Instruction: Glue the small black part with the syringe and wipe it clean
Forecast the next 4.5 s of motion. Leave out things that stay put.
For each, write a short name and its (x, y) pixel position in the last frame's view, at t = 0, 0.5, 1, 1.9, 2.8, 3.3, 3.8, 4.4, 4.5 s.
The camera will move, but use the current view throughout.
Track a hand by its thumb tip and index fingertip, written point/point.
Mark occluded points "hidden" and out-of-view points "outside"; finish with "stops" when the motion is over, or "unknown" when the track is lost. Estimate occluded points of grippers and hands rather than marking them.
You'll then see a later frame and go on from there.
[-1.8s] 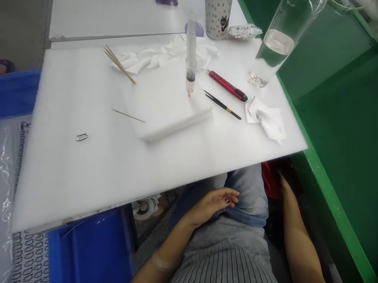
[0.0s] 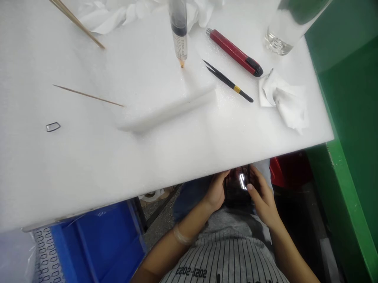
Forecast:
left hand: (231, 165)/(236, 164) (230, 165)/(235, 163) (226, 163)/(234, 159) (231, 164)/(236, 162) (233, 165)/(238, 165) (234, 169)/(237, 167) (234, 169)/(237, 166) (234, 172)/(236, 167) (234, 178)/(236, 169)
right hand: (248, 186)/(252, 164) (244, 176)/(247, 160) (252, 174)/(248, 162) (244, 177)/(247, 163) (246, 177)/(247, 163) (247, 176)/(246, 162) (247, 176)/(246, 162) (244, 177)/(240, 163) (244, 177)/(241, 163)

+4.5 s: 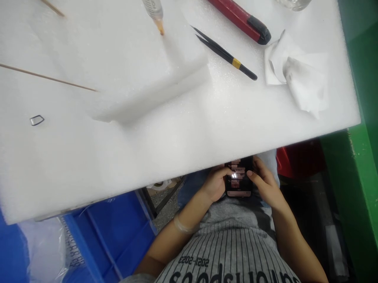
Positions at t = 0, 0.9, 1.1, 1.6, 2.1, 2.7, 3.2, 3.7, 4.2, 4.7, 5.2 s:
left hand: (236, 170)/(239, 160) (233, 156)/(238, 157) (232, 156)/(237, 157) (232, 156)/(237, 157) (241, 185)/(243, 157) (239, 179)/(240, 161) (238, 176)/(239, 157) (238, 178)/(241, 160) (236, 179)/(239, 157) stops
right hand: (247, 169)/(244, 154) (243, 185)/(247, 152) (242, 185)/(248, 151) (240, 189)/(248, 150) (251, 180)/(251, 151) (246, 177)/(247, 151) (247, 183)/(247, 151) (246, 182)/(247, 151) (245, 180)/(246, 153) (245, 179)/(246, 153) (244, 177)/(246, 152)

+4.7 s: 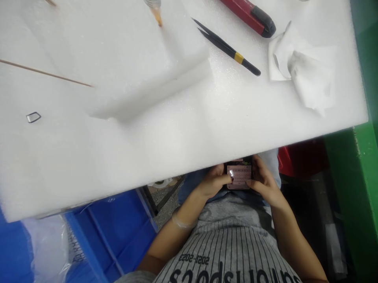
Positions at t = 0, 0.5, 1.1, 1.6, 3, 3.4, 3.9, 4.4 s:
left hand: (237, 179)/(241, 162) (237, 179)/(241, 164) (237, 177)/(241, 164) (237, 178)/(242, 163) (237, 176)/(239, 156) (237, 184)/(237, 155) (240, 187)/(229, 149) (242, 186)/(233, 152)

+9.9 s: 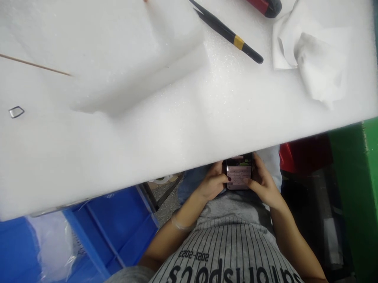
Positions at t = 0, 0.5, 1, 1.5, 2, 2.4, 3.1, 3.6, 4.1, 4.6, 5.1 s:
left hand: (233, 179)/(237, 156) (234, 176)/(237, 153) (235, 179)/(236, 151) (236, 180)/(237, 154) (236, 179)/(238, 157) (236, 179)/(234, 148) stops

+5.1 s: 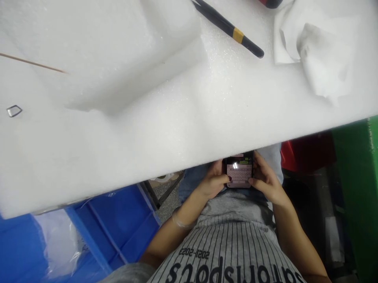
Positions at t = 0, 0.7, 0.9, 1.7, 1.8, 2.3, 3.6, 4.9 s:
black smartphone: (239, 170) (239, 169) (239, 170) (239, 170) (239, 169) (239, 169) (238, 169) (245, 163)
left hand: (236, 177)/(234, 146) (234, 179)/(234, 147) (234, 178)/(233, 146) (237, 173)/(238, 157) (237, 171)/(237, 156) (237, 176)/(236, 149) (233, 173)/(236, 150) (236, 160)/(237, 141)
right hand: (247, 177)/(249, 147) (243, 170)/(248, 146) (245, 172)/(248, 146) (245, 175)/(248, 146) (245, 175)/(248, 146) (243, 170)/(248, 146) (246, 179)/(249, 147) (238, 174)/(254, 148)

